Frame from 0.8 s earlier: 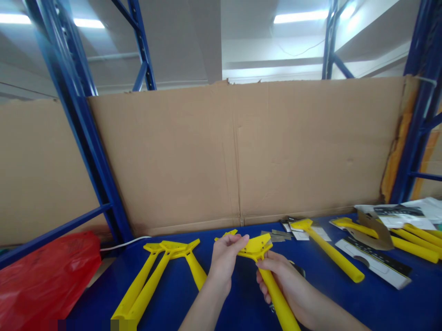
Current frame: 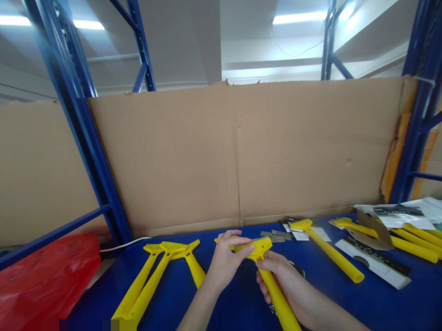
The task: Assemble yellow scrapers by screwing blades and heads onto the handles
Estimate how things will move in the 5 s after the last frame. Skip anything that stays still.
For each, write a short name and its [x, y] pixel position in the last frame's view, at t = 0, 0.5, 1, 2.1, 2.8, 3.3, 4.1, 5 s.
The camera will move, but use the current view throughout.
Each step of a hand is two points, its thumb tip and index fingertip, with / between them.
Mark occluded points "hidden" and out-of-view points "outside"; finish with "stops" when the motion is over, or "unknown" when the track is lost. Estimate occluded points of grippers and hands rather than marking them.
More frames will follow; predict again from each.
yellow scraper handle with blade: [274, 289] [275, 286] [285, 280] [283, 279] [278, 283] [279, 283] [288, 280] [227, 210]
yellow scraper head plate: [256, 246] [259, 246] [270, 236] [267, 236] [263, 241] [262, 241] [264, 242] hidden
left hand: [253, 245]/[253, 241] [255, 246]/[258, 240] [253, 257]/[258, 256] [268, 280]/[268, 278] [251, 242]/[250, 243] [252, 243]/[252, 238] [248, 248]/[257, 246] [239, 233]/[235, 236]
right hand: [257, 263]/[257, 260] [258, 253]/[258, 258] [269, 239]/[269, 248] [266, 241]/[268, 253] [261, 245]/[263, 254] [262, 245]/[264, 255] [263, 243]/[265, 262] [268, 278]/[268, 284]

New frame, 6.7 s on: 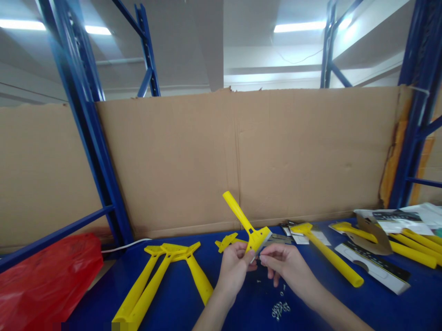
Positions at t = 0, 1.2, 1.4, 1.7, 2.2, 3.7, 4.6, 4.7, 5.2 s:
yellow scraper handle with blade: [243, 220] [258, 225] [261, 225] [263, 225] [252, 223] [227, 223] stops
left hand: [262, 247]/[255, 249] [269, 258]/[262, 260] [265, 259]/[263, 262] [265, 258]/[264, 263] [270, 252]/[262, 255] [238, 248]/[239, 247] [239, 250]/[240, 247] [240, 249]/[240, 247] [243, 248]/[241, 248]
right hand: [257, 256]/[259, 256] [263, 257]/[259, 267] [262, 259]/[259, 264] [263, 257]/[264, 263] [262, 251]/[267, 264] [270, 249]/[268, 250] stops

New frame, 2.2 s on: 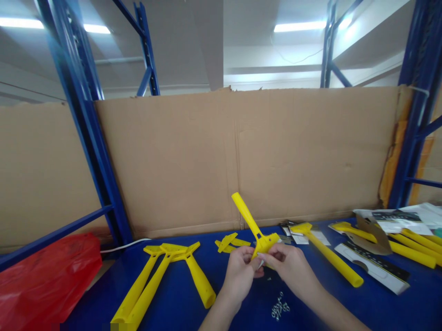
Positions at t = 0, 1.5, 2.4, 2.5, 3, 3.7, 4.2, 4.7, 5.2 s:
yellow scraper handle with blade: [251, 222] [227, 223] stops
left hand: [270, 252]/[262, 255] [238, 248]/[239, 246] [239, 249]/[240, 247] [240, 249]/[240, 247] [243, 248]/[240, 248] [242, 248]/[240, 247] [239, 251]/[239, 250] stops
right hand: [261, 251]/[266, 264] [270, 249]/[268, 250] [271, 250]/[269, 251] [271, 250]/[269, 251] [270, 249]/[268, 251] [271, 248]/[269, 249] [275, 249]/[274, 245] [275, 246]/[271, 237] [276, 241]/[273, 239]

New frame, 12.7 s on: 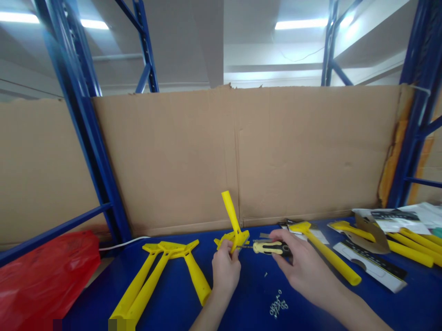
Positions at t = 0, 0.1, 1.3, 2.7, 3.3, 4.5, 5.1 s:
yellow scraper handle with blade: hidden [236, 220] [233, 215] [241, 214] [290, 284] [289, 294] [241, 227]
yellow and black screwdriver: [266, 247] [267, 248] [279, 256] stops
right hand: [278, 251]/[267, 241] [277, 248]/[270, 243] [293, 261]/[290, 261] [287, 280]/[275, 285] [277, 236]/[276, 236] [275, 257]/[273, 244] [272, 258]/[266, 257]

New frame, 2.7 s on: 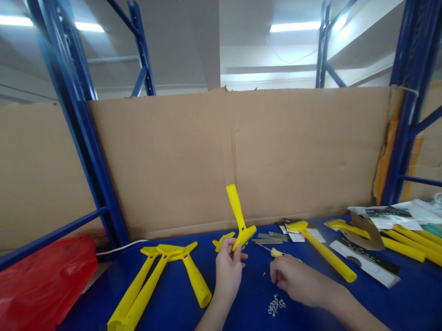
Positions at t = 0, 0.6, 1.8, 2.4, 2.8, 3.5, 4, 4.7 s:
yellow scraper handle with blade: [239, 215] [288, 283] [287, 293] [239, 227] [232, 229] [245, 231] [244, 230] [232, 231]
small metal screw: [263, 274] [263, 274] [263, 274] [263, 274] [264, 273] [260, 258] [259, 258] hidden
left hand: [242, 241]/[238, 243] [243, 251]/[252, 252] [266, 267]/[271, 254] [247, 249]/[248, 246] [254, 252]/[248, 248] [263, 261]/[262, 257] [265, 261]/[261, 257] [259, 249]/[253, 249]
right hand: [285, 279]/[273, 285] [275, 236]/[274, 236] [273, 257]/[270, 244] [271, 258]/[265, 257] [268, 269]/[265, 277] [264, 253]/[261, 262] [264, 254]/[265, 257] [272, 243]/[275, 248]

